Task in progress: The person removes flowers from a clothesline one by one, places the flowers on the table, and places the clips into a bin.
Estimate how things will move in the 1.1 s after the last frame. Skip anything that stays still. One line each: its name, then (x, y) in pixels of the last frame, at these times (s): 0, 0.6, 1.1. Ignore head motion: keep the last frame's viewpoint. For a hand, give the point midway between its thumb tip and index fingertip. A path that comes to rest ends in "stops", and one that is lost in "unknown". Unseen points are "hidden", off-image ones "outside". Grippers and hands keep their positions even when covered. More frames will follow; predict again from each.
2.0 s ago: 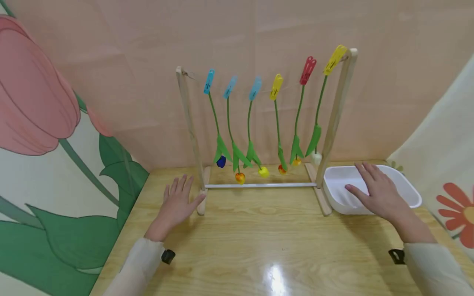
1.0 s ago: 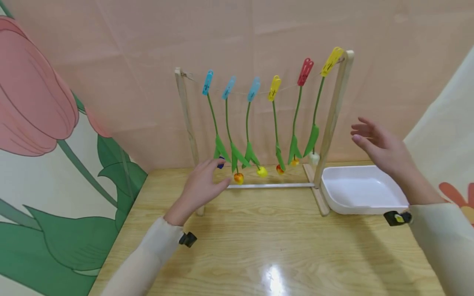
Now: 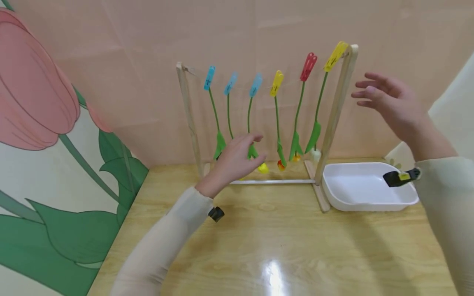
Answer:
left hand: (274, 145) (297, 133) (314, 120)
right hand: (374, 84) (373, 54) (365, 47)

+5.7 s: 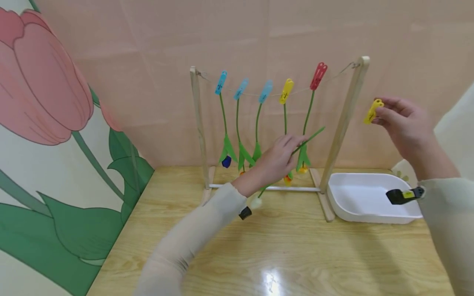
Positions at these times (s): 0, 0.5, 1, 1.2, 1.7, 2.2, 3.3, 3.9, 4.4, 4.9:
white tulip: (285, 160) (279, 174) (272, 183) (269, 186) (266, 192) (265, 198) (262, 206) (261, 208) stops
yellow clothespin: (373, 111) (369, 135) (366, 148) (366, 152) (362, 162) (357, 171) (352, 183) (349, 187) (349, 188) (344, 199)
left hand: (310, 147) (300, 164) (294, 174) (293, 178) (291, 185) (290, 193) (293, 203) (294, 207) stops
right hand: (385, 106) (378, 131) (373, 146) (374, 150) (370, 160) (365, 169) (361, 183) stops

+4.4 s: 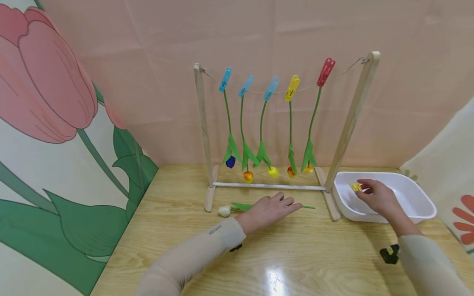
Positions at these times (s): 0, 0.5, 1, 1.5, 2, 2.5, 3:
yellow clothespin: (356, 188) (351, 199) stops
left hand: (300, 207) (301, 207) (302, 199) (301, 183) (305, 161) (313, 138) (316, 124)
right hand: (365, 187) (367, 185) (371, 171) (377, 147) (380, 112) (371, 80) (354, 65)

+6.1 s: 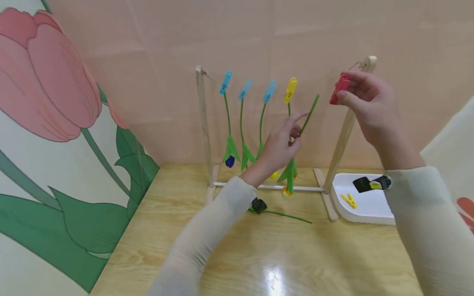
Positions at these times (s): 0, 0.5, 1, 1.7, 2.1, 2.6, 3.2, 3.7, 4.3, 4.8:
yellow-orange tulip: (296, 143) (286, 153) (276, 163) (269, 176) (265, 181) (265, 191) (265, 204) (264, 210) stops
red clothespin: (340, 90) (339, 109) (341, 125) (353, 143) (362, 153) (370, 163) (367, 176) (363, 181) (365, 187) (366, 188)
left hand: (313, 123) (305, 136) (297, 144) (295, 160) (293, 170) (293, 183) (297, 201) (297, 207) (299, 210) (302, 216)
right hand: (348, 84) (349, 106) (352, 122) (364, 138) (373, 148) (379, 158) (375, 172) (372, 179) (376, 186) (377, 188)

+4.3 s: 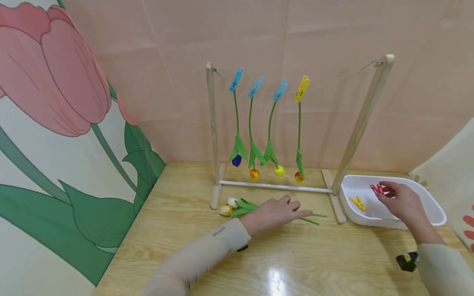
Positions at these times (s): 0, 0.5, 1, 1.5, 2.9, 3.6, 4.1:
red clothespin: (378, 190) (380, 191) (371, 204) stops
left hand: (306, 212) (309, 218) (308, 218) (308, 211) (302, 152) (303, 133) (307, 126)
right hand: (387, 189) (389, 191) (389, 192) (382, 181) (359, 118) (344, 92) (332, 78)

